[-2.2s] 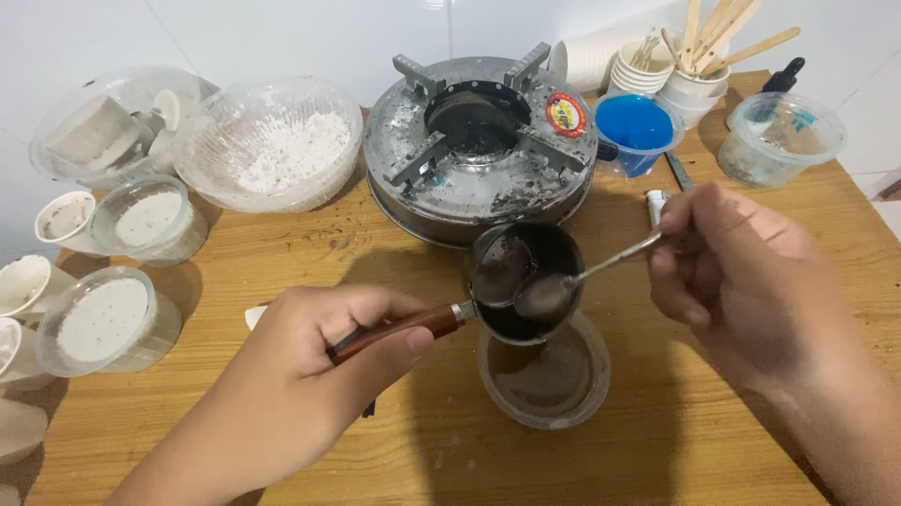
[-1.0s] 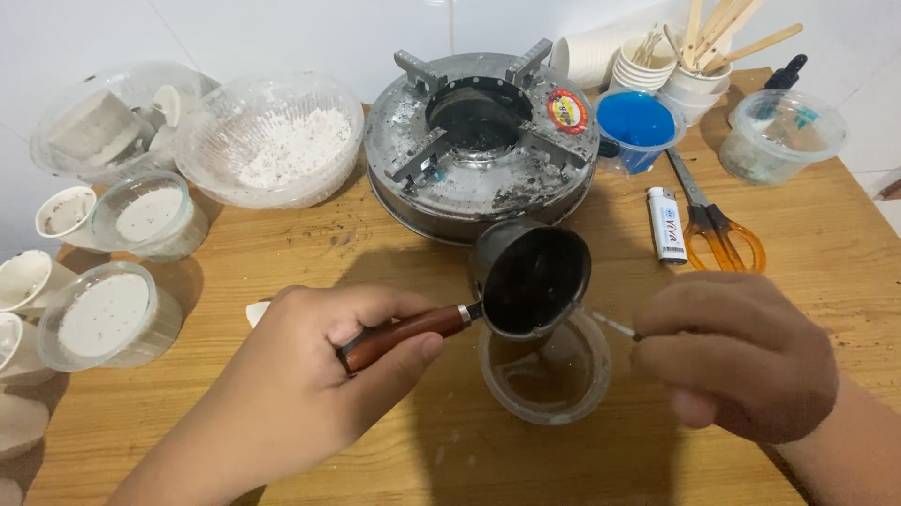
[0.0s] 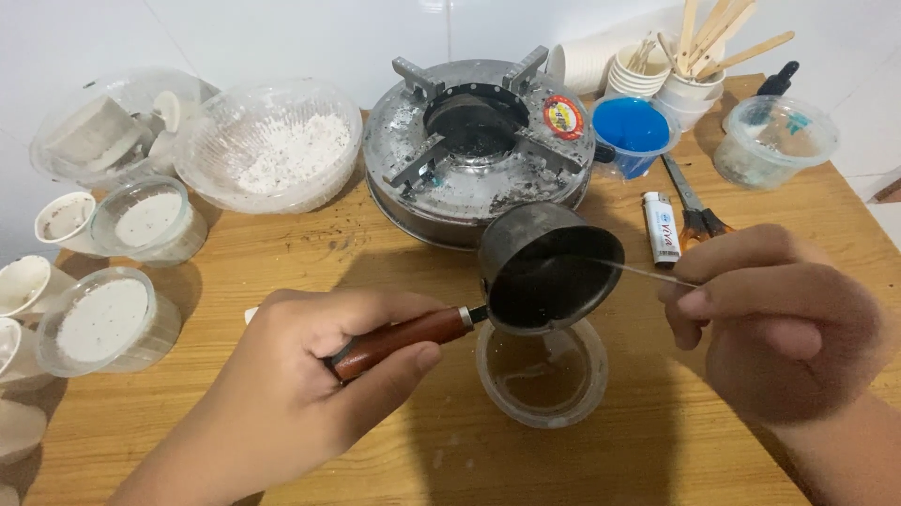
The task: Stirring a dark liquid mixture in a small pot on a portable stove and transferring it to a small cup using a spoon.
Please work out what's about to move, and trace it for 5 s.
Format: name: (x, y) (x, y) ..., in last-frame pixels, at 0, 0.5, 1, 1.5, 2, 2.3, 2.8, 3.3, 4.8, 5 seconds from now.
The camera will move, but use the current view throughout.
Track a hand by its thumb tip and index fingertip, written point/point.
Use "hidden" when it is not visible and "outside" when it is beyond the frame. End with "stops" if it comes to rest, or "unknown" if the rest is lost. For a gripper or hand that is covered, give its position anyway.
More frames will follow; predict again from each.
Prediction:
metal spoon: (645, 273) (624, 305) (606, 326) (624, 286) (631, 264) (632, 278) (615, 288) (632, 250) (598, 286) (594, 285)
right hand: (783, 331)/(688, 315) (747, 349)/(657, 337) (764, 357)/(694, 368) (714, 357)/(654, 318) (771, 323)/(683, 300) (751, 324)/(672, 306) (725, 337)/(654, 311) (771, 309)/(695, 282) (706, 304)/(645, 290) (712, 315)/(646, 295)

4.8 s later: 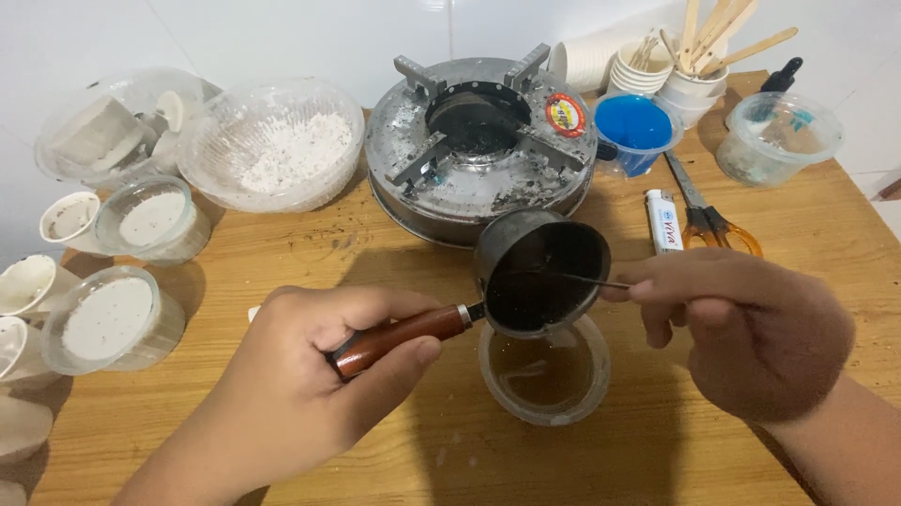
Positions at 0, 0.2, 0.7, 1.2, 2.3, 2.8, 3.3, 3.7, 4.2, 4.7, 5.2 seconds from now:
small dark metal pot with wooden handle: (525, 278) (526, 278) (524, 278) (516, 270) (514, 273) (511, 262) (511, 254) (510, 269) (520, 280) stops
metal spoon: (598, 282) (594, 281) (593, 287) (601, 295) (606, 320) (643, 297) (596, 298) (604, 294) (621, 265) (606, 301) (609, 301)
left hand: (433, 348)/(454, 330) (433, 348)/(455, 329) (433, 349)/(458, 325) (431, 345)/(456, 323) (433, 343)/(455, 326) (433, 341)/(456, 315) (429, 341)/(452, 311) (433, 339)/(453, 322) stops
right hand: (707, 299)/(645, 286) (712, 310)/(646, 291) (699, 308)/(634, 294) (643, 346)/(654, 346) (667, 415)/(654, 370) (737, 309)/(724, 316) (641, 225)/(626, 270) (662, 209)/(647, 250) (737, 254)/(676, 265) (710, 331)/(645, 321) (711, 327)/(649, 318)

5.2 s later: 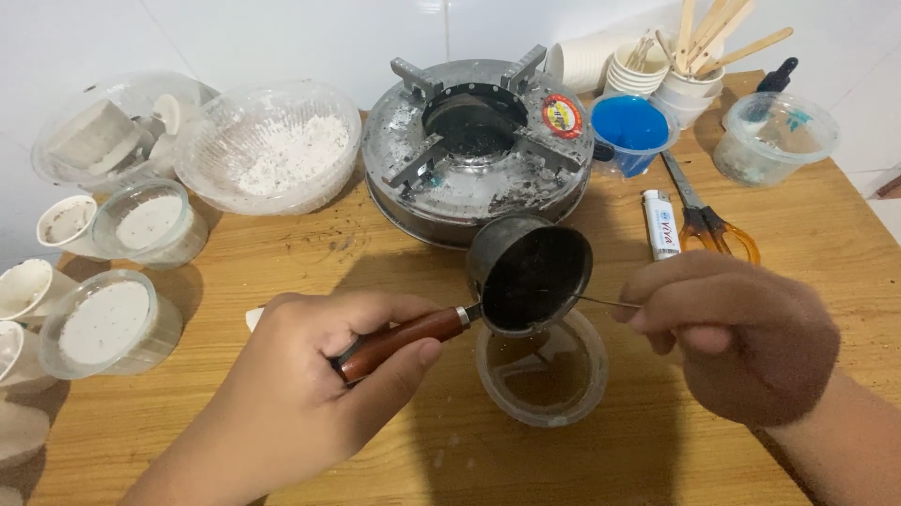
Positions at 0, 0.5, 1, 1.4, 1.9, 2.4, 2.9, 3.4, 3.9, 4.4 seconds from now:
small dark metal pot with wooden handle: (517, 280) (515, 272) (520, 277) (522, 282) (527, 281) stops
metal spoon: (605, 302) (595, 321) (625, 308) (618, 314) (641, 290) (646, 305) (654, 313) (646, 286) (651, 306) (634, 298)
left hand: (431, 350)/(455, 330) (431, 347)/(453, 326) (432, 352)/(455, 326) (436, 357)/(462, 330) (437, 364)/(462, 335) (431, 374)/(458, 340) stops
right hand: (707, 328)/(645, 319) (708, 383)/(643, 358) (768, 343)/(682, 331) (730, 358)/(656, 338) (782, 330)/(692, 314) (786, 342)/(690, 324) (827, 355)/(710, 335) (789, 331)/(694, 318) (788, 315)/(705, 329) (752, 349)/(657, 327)

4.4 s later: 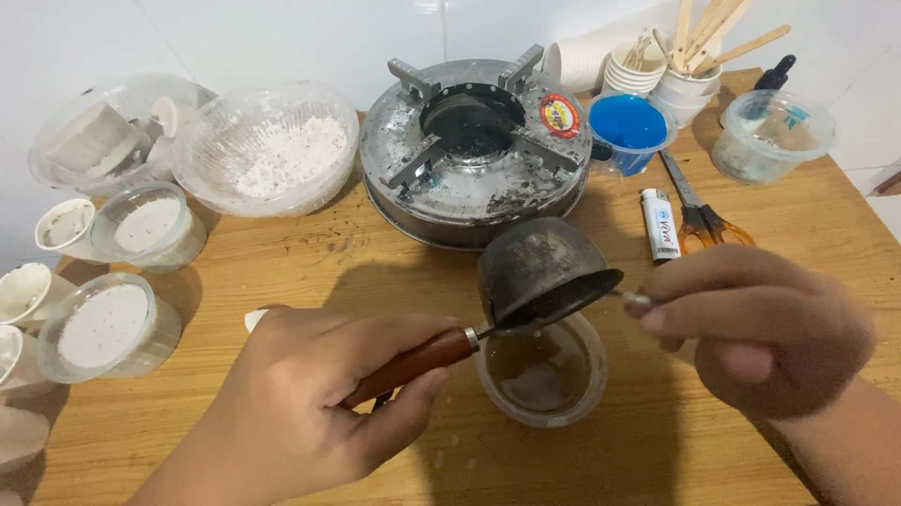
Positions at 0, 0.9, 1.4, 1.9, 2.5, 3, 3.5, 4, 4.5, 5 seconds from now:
metal spoon: (633, 297) (588, 363) (640, 295) (668, 304) (665, 309) (646, 320) (633, 295) (668, 295) (662, 332) (640, 297)
left hand: (431, 371)/(455, 338) (423, 363)/(451, 332) (422, 368)/(442, 330) (431, 381)/(451, 331) (430, 375)/(448, 330) (433, 375)/(450, 328) (427, 372)/(448, 328) (430, 368)/(447, 327) (433, 369)/(444, 331) (428, 361)/(444, 322)
right hand: (752, 346)/(656, 325) (693, 480)/(647, 407) (760, 336)/(678, 320) (815, 372)/(711, 335) (730, 341)/(711, 345) (819, 359)/(705, 343) (768, 343)/(671, 322) (804, 296)/(716, 322) (774, 334)/(706, 349) (784, 320)/(685, 325)

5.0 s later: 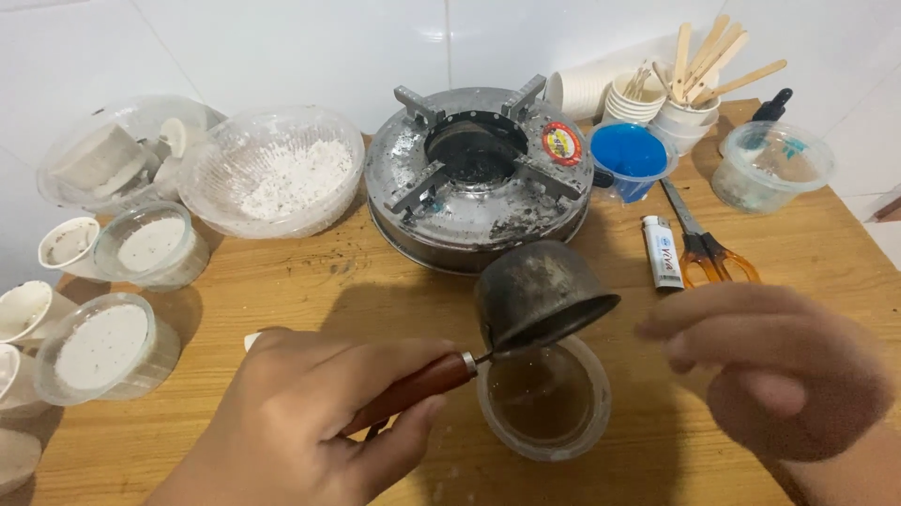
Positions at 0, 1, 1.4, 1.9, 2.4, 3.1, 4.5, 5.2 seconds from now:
metal spoon: (642, 330) (640, 327) (639, 363) (668, 305) (633, 368) (608, 344) (675, 299) (676, 300)
right hand: (789, 360)/(688, 359) (706, 346)/(672, 370) (773, 365)/(674, 372) (790, 343)/(706, 348) (788, 361)/(692, 370) (784, 377)/(695, 375) (831, 324)/(741, 335) (823, 256)/(751, 304)

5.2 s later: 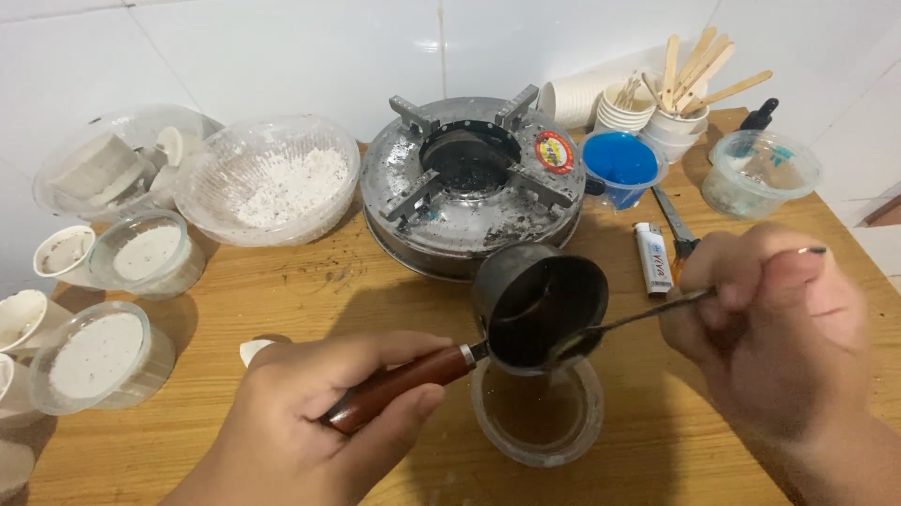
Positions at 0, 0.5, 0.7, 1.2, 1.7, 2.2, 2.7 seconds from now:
small dark metal pot with wooden handle: (525, 313) (522, 310) (515, 302) (477, 263) (468, 253) (468, 255) (476, 261)
metal spoon: (664, 306) (670, 325) (688, 321) (685, 340) (571, 365) (571, 345) (653, 326)
left hand: (433, 394)/(450, 350) (439, 397)/(449, 353) (430, 386)/(445, 352) (404, 340)/(421, 315) (393, 331)/(408, 305) (395, 337)/(410, 308) (395, 336)/(414, 314)
right hand: (803, 264)/(737, 310) (817, 319)/(727, 356) (840, 353)/(740, 368) (837, 312)/(746, 353) (665, 359)/(609, 375) (670, 344)/(611, 356) (766, 286)/(707, 327)

